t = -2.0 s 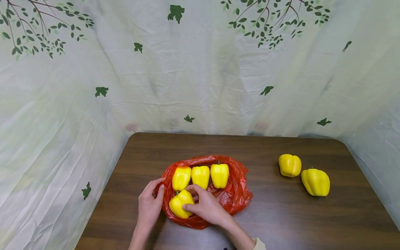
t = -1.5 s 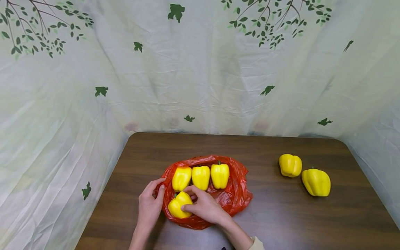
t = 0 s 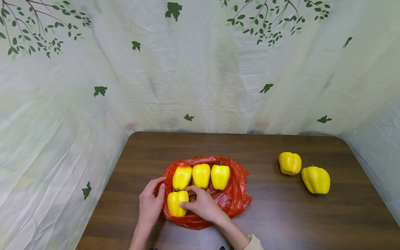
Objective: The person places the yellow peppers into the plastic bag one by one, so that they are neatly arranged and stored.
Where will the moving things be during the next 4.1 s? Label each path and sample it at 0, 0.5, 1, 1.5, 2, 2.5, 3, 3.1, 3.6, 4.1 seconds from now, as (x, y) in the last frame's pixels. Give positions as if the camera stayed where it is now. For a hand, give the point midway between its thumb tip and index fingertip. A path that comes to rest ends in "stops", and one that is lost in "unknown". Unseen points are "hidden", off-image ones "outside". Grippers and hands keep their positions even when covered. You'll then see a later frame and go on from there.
right hand: (174, 196) (176, 196) (179, 197) (190, 195) (202, 192) (215, 190) (230, 189) (233, 188) (250, 186) (273, 186)

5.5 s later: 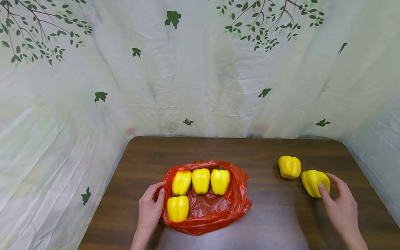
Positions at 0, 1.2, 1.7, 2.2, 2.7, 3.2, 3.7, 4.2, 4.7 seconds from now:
large yellow bell pepper: (316, 183) (314, 183) (312, 186) (310, 189) (303, 191) (290, 192) (281, 193) (271, 192) (264, 194)

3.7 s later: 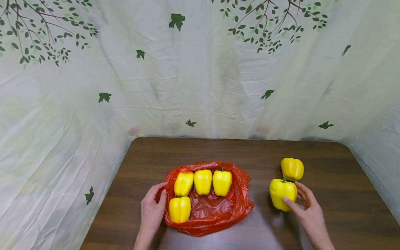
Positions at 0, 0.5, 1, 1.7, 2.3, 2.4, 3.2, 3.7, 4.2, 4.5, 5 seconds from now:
large yellow bell pepper: (283, 194) (273, 194) (266, 195) (256, 194) (246, 192) (243, 191) (227, 192) (220, 194) (213, 195) (208, 198) (204, 202)
right hand: (281, 187) (271, 187) (263, 188) (252, 188) (242, 187) (240, 186) (223, 188) (216, 189) (209, 191) (205, 194) (199, 197)

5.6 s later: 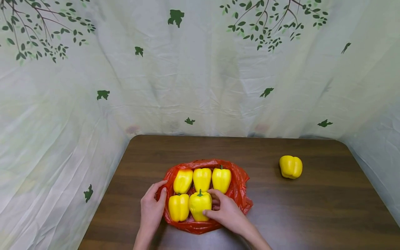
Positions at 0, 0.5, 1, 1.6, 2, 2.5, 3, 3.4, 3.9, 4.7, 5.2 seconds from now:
right hand: (195, 201) (196, 201) (197, 200) (198, 198) (203, 195) (216, 188) (232, 184) (245, 182) (259, 180) (280, 170) (285, 165)

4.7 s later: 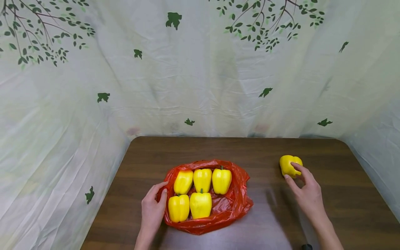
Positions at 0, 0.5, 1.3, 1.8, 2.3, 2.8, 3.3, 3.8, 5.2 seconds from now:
yellow bell pepper: (291, 166) (291, 166) (291, 166) (291, 166) (290, 166) (278, 162) (278, 162) (277, 162) (279, 165)
right hand: (280, 170) (285, 164) (285, 161) (284, 162) (284, 163) (282, 163) (276, 161) (270, 158) (274, 161)

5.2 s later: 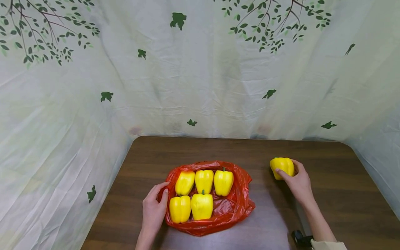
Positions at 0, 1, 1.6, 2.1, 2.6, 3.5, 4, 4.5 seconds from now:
yellow bell pepper: (282, 168) (280, 175) (277, 180) (273, 182) (264, 184) (248, 183) (237, 182) (230, 185)
right hand: (277, 164) (275, 171) (271, 175) (267, 177) (258, 178) (241, 179) (231, 178) (223, 181)

